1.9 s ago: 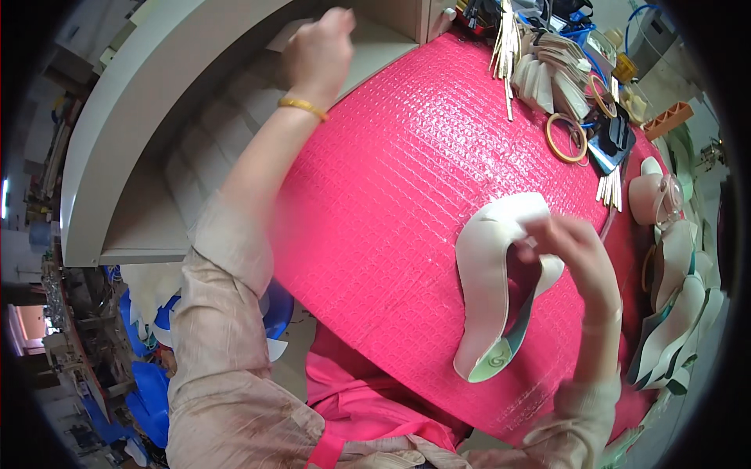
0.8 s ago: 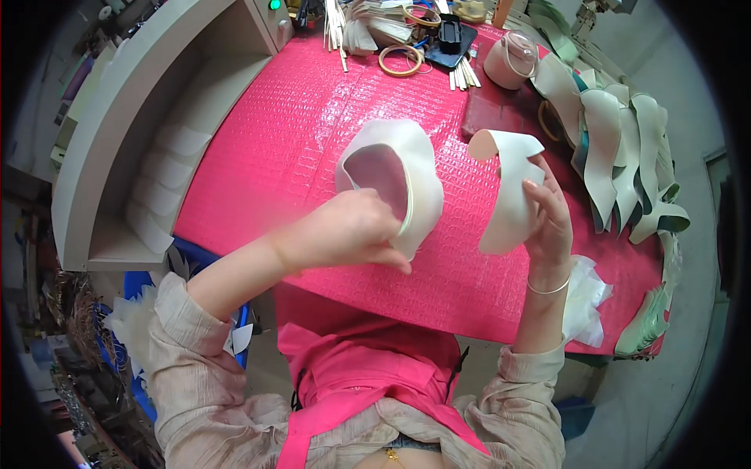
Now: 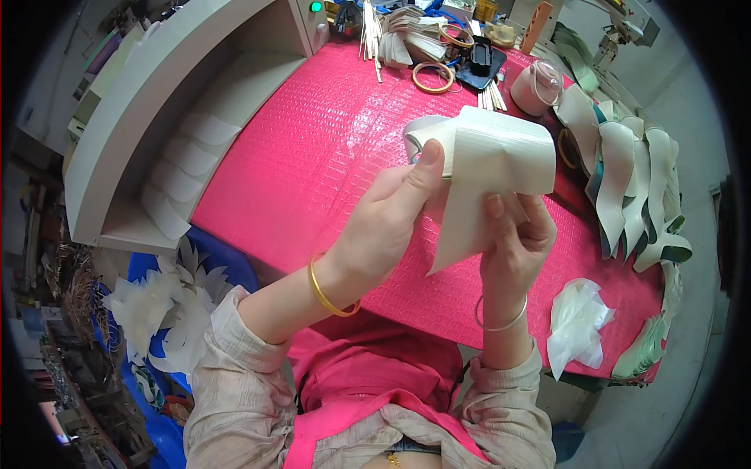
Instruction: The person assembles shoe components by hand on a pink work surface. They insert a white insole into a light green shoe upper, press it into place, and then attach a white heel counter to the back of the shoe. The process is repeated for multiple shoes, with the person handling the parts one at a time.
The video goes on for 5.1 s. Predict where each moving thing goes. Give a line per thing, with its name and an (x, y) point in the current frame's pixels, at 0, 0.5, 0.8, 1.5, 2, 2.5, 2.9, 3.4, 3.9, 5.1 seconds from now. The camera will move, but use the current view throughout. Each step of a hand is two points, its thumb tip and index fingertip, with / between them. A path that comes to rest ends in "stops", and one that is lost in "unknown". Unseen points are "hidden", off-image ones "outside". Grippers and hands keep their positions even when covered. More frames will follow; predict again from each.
white and green shoe upper: (432, 141) (434, 142) (437, 93) (469, 168) (487, 119) (450, 176) (438, 197) (437, 223) (447, 214) (417, 188)
white heel counter sheet: (487, 176) (490, 172) (489, 154) (510, 150) (529, 151) (464, 221) (450, 229) (429, 262) (445, 246) (407, 197)
left hand: (425, 137)/(477, 172) (472, 182)/(489, 179) (481, 96)/(495, 121) (500, 71)/(511, 103) (490, 178)/(499, 163) (427, 256)/(438, 242) (414, 277)/(422, 262) (427, 281)/(426, 218) (411, 286)/(414, 277) (362, 149)/(396, 160)
right hand: (483, 207)/(504, 164) (488, 197)/(504, 153) (488, 203)/(531, 144) (485, 188)/(528, 164) (528, 173)/(530, 154) (489, 219)/(490, 214) (444, 198)/(444, 196) (459, 200)/(473, 186) (489, 168)/(463, 183) (419, 239)/(410, 238)

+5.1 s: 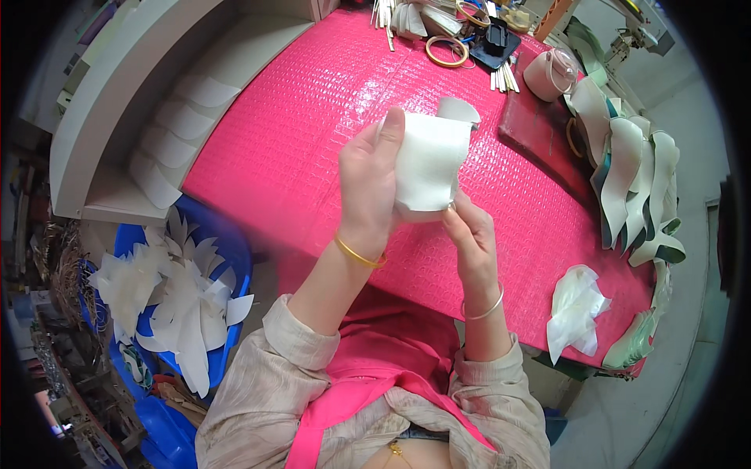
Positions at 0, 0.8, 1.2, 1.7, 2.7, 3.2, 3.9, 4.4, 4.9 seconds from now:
white and green shoe upper: (432, 158) (436, 153) (460, 173) (459, 164) (397, 171) (448, 113) (409, 37) (462, 64) (441, 166)
white heel counter sheet: (432, 164) (435, 158) (474, 191) (466, 188) hidden hidden hidden hidden hidden
left hand: (389, 109)/(422, 125) (401, 104)/(424, 117) (479, 244)/(473, 235) (459, 232)/(463, 217) (346, 125)/(363, 139) (335, 52)/(454, 51) (364, 30)/(416, 26) (427, 153)/(451, 121) (410, 209)/(443, 203)
right hand: (443, 210)/(429, 209) (437, 206)/(431, 191) (521, 167)/(488, 190) (476, 211)/(462, 176) (413, 94)/(417, 114) (433, 112)/(468, 73) (479, 105)/(477, 66) (544, 122)/(503, 90) (475, 103)/(466, 128)

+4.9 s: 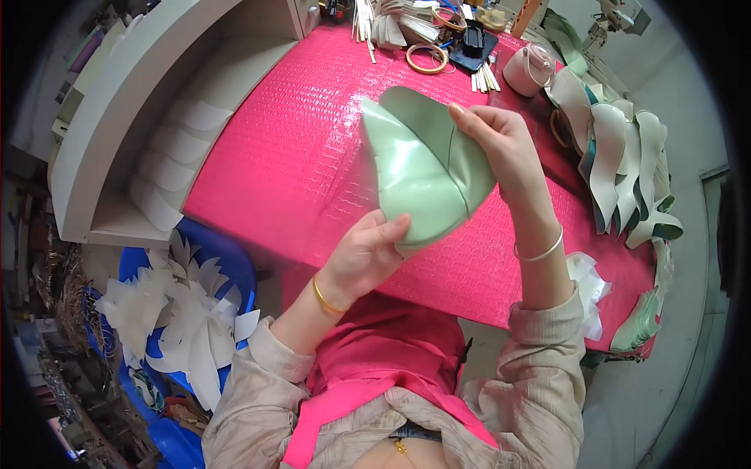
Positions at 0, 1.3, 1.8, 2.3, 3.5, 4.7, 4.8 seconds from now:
white and green shoe upper: (425, 170) (381, 188) (385, 189) (400, 179) (378, 188) stops
left hand: (399, 213)/(431, 205) (396, 233)/(394, 214) (400, 230)/(402, 219) (406, 227)/(407, 220) (402, 216)/(386, 212) (407, 244)/(410, 221) (409, 244)/(412, 222)
right hand: (452, 107)/(446, 132) (416, 241)/(398, 198) (447, 215)/(444, 207) (450, 216)/(435, 201) (421, 217)/(431, 199) (430, 210)/(427, 197) (430, 208)/(426, 198)

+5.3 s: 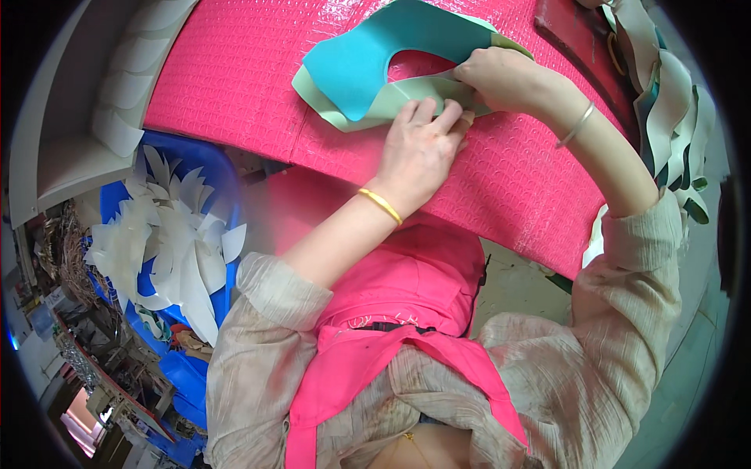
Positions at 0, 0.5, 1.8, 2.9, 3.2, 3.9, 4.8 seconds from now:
white and green shoe upper: (399, 64) (415, 63) (552, 53) (545, 54) (492, 62) (493, 77) (517, 88)
left hand: (457, 142)/(464, 116) (481, 140)/(488, 110) (495, 112)/(494, 108) (518, 115)/(525, 104) (454, 150)/(453, 144) (454, 154)/(466, 132) (485, 163)/(498, 135)
right hand: (483, 90)/(482, 90) (496, 91)/(502, 87) (534, 95)/(533, 80) (552, 98)/(538, 80) (517, 126)/(495, 100) (485, 112)/(477, 97) (517, 120)/(505, 101)

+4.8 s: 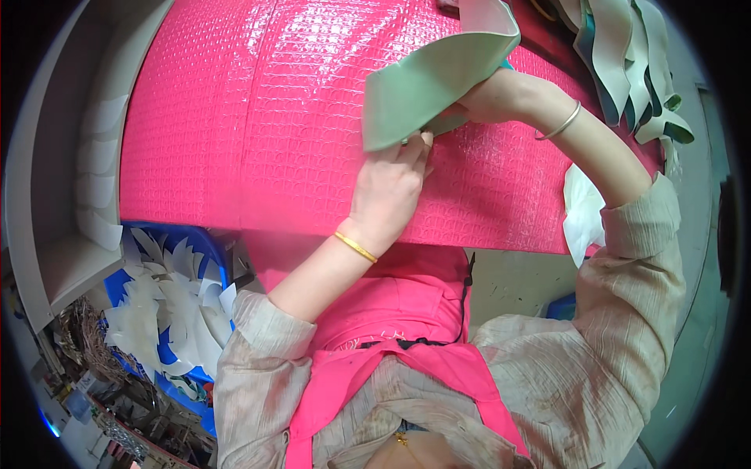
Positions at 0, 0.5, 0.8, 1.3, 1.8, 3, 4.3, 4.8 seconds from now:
white and green shoe upper: (437, 80) (440, 75) (440, 70) (440, 70) (436, 73) (446, 69) (445, 65) (410, 99)
left hand: (425, 168)/(429, 136) (440, 160)/(441, 123) (444, 160)/(442, 126) (431, 168)/(432, 135) (439, 162)/(440, 125) (472, 149)/(460, 111) (376, 164)/(369, 133) (404, 194)/(411, 165)
right hand: (449, 112)/(431, 97) (445, 102)/(430, 84) (456, 103)/(435, 86) (453, 122)/(441, 104) (451, 104)/(437, 86) (461, 87)/(450, 71) (408, 162)/(397, 109) (482, 178)/(481, 171)

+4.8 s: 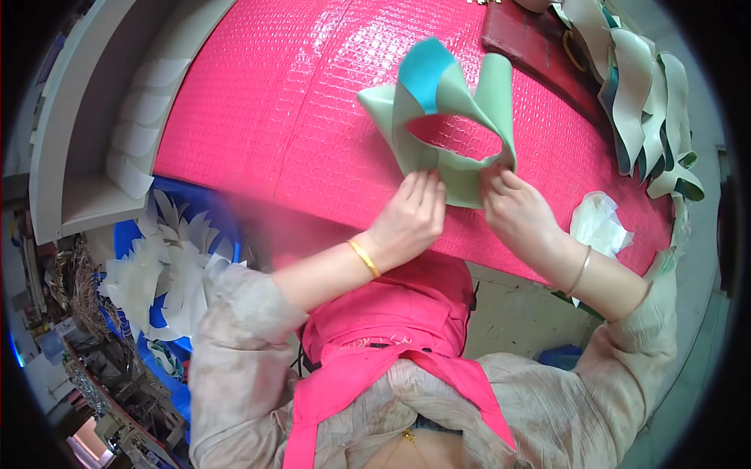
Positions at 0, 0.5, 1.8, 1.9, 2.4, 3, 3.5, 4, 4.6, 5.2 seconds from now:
white and green shoe upper: (446, 123) (454, 104) (414, 152) (427, 158) (428, 222) (421, 175) (416, 186) (411, 194) (410, 196) (394, 181)
left hand: (427, 205)/(437, 181) (484, 217)/(486, 182) (380, 70)/(369, 34) (427, 144)/(403, 99) (358, 221)/(361, 215) (376, 165)/(353, 122) (402, 265)/(394, 260) (418, 252)/(405, 233) (410, 241)/(401, 207) (336, 239)/(325, 233)
right hand: (497, 203)/(497, 197) (496, 201)/(486, 186) (472, 122)/(464, 113) (461, 121)/(447, 104) (492, 199)/(489, 203) (450, 142)/(452, 127) (449, 125)/(447, 97) (413, 187)/(402, 181) (390, 172)/(385, 159) (379, 150)/(376, 135)

